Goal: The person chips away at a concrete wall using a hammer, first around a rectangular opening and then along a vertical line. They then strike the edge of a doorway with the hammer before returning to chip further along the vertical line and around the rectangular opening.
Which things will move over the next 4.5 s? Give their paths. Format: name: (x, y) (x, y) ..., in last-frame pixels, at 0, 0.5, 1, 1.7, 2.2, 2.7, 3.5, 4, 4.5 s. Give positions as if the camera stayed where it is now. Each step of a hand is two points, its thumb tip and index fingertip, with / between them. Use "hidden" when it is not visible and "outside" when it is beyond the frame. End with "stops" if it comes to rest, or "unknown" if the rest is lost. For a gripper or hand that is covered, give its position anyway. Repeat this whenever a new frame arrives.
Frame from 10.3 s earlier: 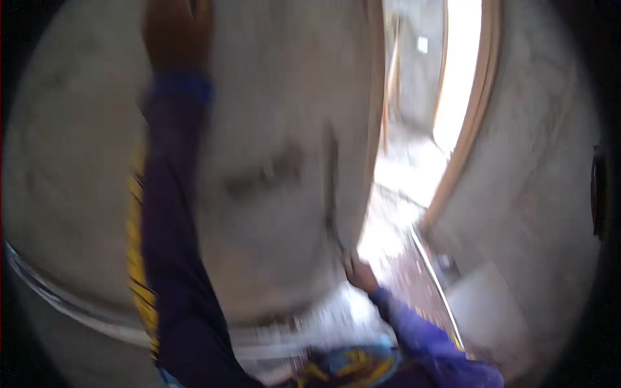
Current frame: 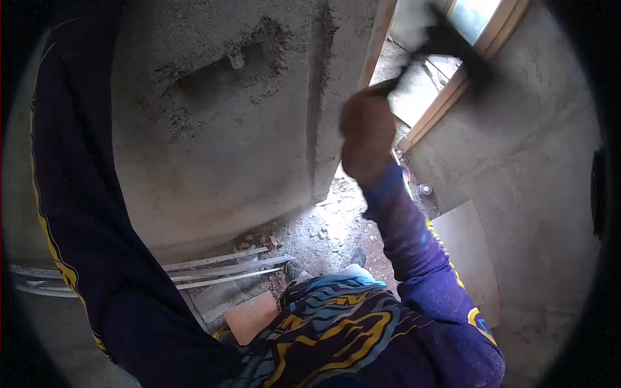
dark metal chipping hammer: hidden hidden hidden (408, 260) (406, 228) (390, 235) (367, 6) outside outside

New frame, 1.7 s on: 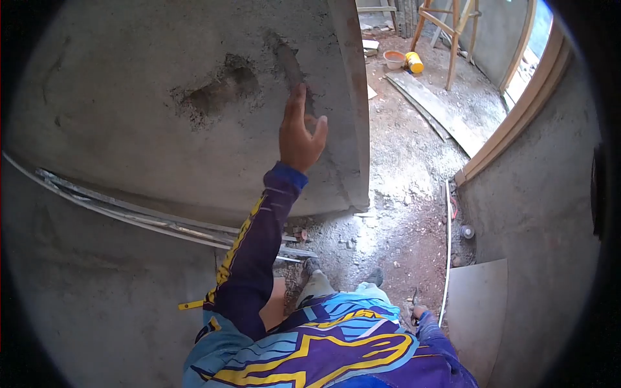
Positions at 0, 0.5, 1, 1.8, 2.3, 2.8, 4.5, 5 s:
dark metal chipping hammer: (414, 299) (419, 264) (395, 265) (286, 30) outside outside hidden hidden
left hand: (322, 113)/(306, 86) (332, 129)/(306, 101) (292, 222)/(291, 219) (246, 110)/(230, 100) (254, 114)/(237, 96) stops
right hand: (408, 310)/(410, 311) (412, 275)/(412, 285) (390, 276)/(392, 284) (305, 74)/(320, 88) (311, 60)/(325, 64) (320, 75)/(322, 67) (286, 54)/(296, 64) (327, 41)/(320, 60)

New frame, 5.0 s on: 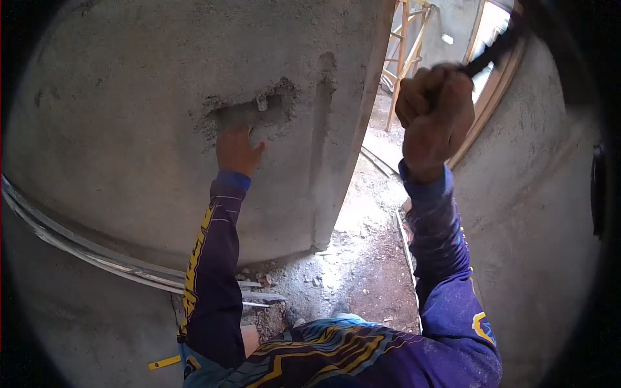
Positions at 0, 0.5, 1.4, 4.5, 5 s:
dark metal chipping hammer: (501, 46) (533, 82) (389, 41) (496, 1) outside
right hand: (443, 92)/(417, 98) (465, 106)/(426, 92) (379, 99)/(378, 106) (436, 55)/(430, 56) (450, 48)/(423, 50)

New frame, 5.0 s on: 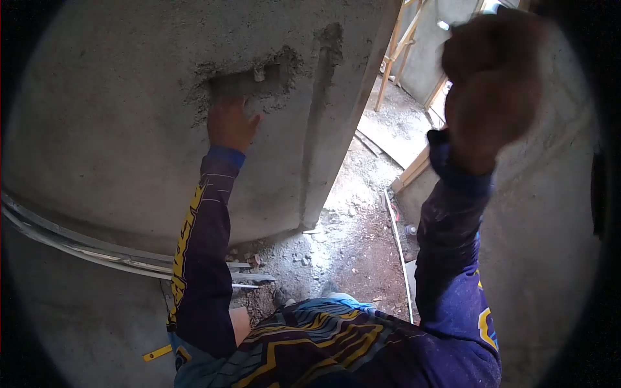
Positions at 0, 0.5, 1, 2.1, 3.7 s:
dark metal chipping hammer: hidden (512, 21) (478, 7) (548, 48) (407, 34)
right hand: (495, 49)/(466, 43) (443, 60)/(437, 53) (411, 49)/(409, 47) (514, 67)/(478, 52) (364, 101)/(358, 93)

